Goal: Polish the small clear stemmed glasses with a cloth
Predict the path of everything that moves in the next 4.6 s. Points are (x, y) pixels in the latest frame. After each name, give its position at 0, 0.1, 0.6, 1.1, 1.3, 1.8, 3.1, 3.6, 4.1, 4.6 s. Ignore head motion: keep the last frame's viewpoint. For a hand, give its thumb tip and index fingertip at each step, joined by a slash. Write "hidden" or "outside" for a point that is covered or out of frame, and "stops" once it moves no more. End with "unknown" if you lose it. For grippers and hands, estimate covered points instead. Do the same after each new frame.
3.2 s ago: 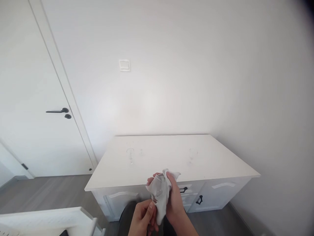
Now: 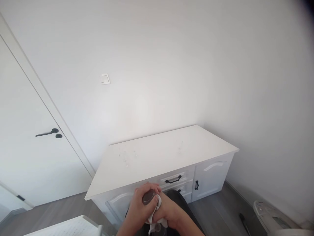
light grey cloth: (155, 208) (155, 203) (153, 204) (154, 199) (151, 228) hidden (165, 200) (161, 198) (151, 207) (170, 159)
small clear stemmed glass: (150, 200) (149, 198) (146, 198) (145, 197) (141, 217) (141, 216) (139, 209) (137, 201) (141, 200) (169, 154)
left hand: (156, 195)/(158, 193) (155, 192)/(157, 192) (154, 190)/(154, 191) (152, 189)/(152, 190) (154, 206)/(153, 210) (152, 202)/(151, 208) (146, 204)/(147, 204) (139, 188)/(140, 190) (143, 191)/(145, 194) (154, 204)/(153, 206)
right hand: (147, 221)/(143, 199) (145, 217)/(142, 192) (141, 215)/(141, 200) (144, 206)/(143, 196) outside/(139, 228) unknown

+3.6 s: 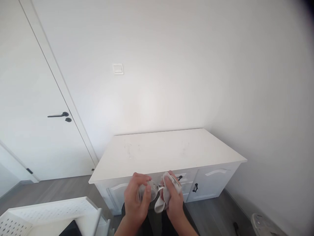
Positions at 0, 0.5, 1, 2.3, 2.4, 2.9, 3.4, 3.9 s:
light grey cloth: (166, 193) (154, 200) (174, 157) (177, 160) stops
small clear stemmed glass: (148, 192) (147, 192) (174, 152) (178, 145) stops
left hand: (147, 180)/(148, 182) (149, 184)/(152, 186) (159, 197)/(158, 199) (162, 219)/(159, 225) (162, 219)/(158, 225) (145, 181)/(143, 185) (124, 150)/(129, 150) (128, 150)/(132, 149)
right hand: (164, 178)/(164, 185) (152, 198)/(147, 191) (172, 155)/(174, 155) (169, 153)/(171, 149) (169, 153)/(172, 149) (168, 155)/(170, 151) stops

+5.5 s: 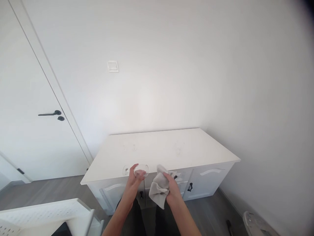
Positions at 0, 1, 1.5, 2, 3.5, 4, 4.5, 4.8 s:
light grey cloth: (160, 187) (144, 188) (153, 190) (153, 195) (154, 192) (156, 188) (167, 178) (151, 183)
small clear stemmed glass: (139, 171) (137, 187) (148, 188) (146, 187) (146, 188) (148, 186) (152, 183) (144, 183)
left hand: (142, 172)/(138, 165) (142, 183)/(142, 184) (139, 186)/(142, 187) (136, 180)/(134, 189) (133, 181)/(131, 189) (141, 182)/(137, 189) (148, 195)/(146, 210) (144, 197)/(144, 211)
right hand: (162, 171)/(161, 172) (145, 199)/(134, 183) (156, 179)/(156, 173) (154, 188)/(151, 182) (152, 195)/(147, 190) (152, 196)/(150, 190) (174, 171)/(172, 171) (162, 187)/(157, 170)

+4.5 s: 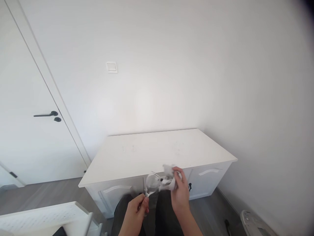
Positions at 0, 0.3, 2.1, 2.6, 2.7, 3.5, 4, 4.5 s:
light grey cloth: (167, 179) (151, 184) (156, 210) (151, 197) (151, 200) (142, 218) (142, 211) (142, 207)
small clear stemmed glass: (153, 184) (145, 184) (153, 191) (157, 178) (156, 179) (140, 208) (140, 204) (138, 199)
left hand: (148, 196)/(146, 212) (144, 199)/(144, 212) (154, 218)/(152, 217) (152, 203)/(153, 197) (142, 195)/(141, 186) (148, 202)/(147, 205) (146, 197)/(144, 199) (144, 187)/(142, 190)
right hand: (174, 171)/(172, 171) (162, 188)/(157, 170) (160, 200)/(147, 185) (149, 185)/(152, 180) (149, 186)/(151, 183) outside/(132, 212) (134, 215)/(133, 208) (138, 203)/(133, 198)

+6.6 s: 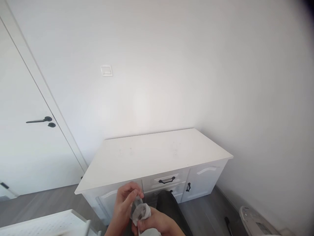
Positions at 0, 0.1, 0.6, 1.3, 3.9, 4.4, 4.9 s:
light grey cloth: (145, 217) (146, 216) (150, 201) (160, 195) (161, 158) stops
small clear stemmed glass: (138, 209) (130, 206) (135, 212) (131, 203) (166, 145) stops
left hand: (137, 189)/(139, 197) (128, 188)/(131, 195) (126, 207)/(130, 209) (128, 197)/(131, 197) unknown

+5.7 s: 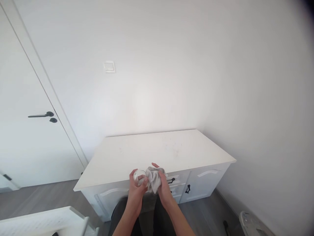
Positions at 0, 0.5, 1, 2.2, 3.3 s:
light grey cloth: (155, 178) (139, 199) (139, 211) (156, 189) (148, 209)
small clear stemmed glass: (140, 177) (122, 184) (127, 188) (137, 183) (137, 192)
left hand: (147, 178)/(138, 172) (133, 183)/(124, 174) (138, 193)/(131, 179) (136, 182)/(137, 174) (137, 205)/(140, 189)
right hand: (160, 170)/(153, 165) (155, 203)/(150, 207) (141, 201)/(144, 201) (166, 183)/(162, 177) (156, 209)/(146, 183)

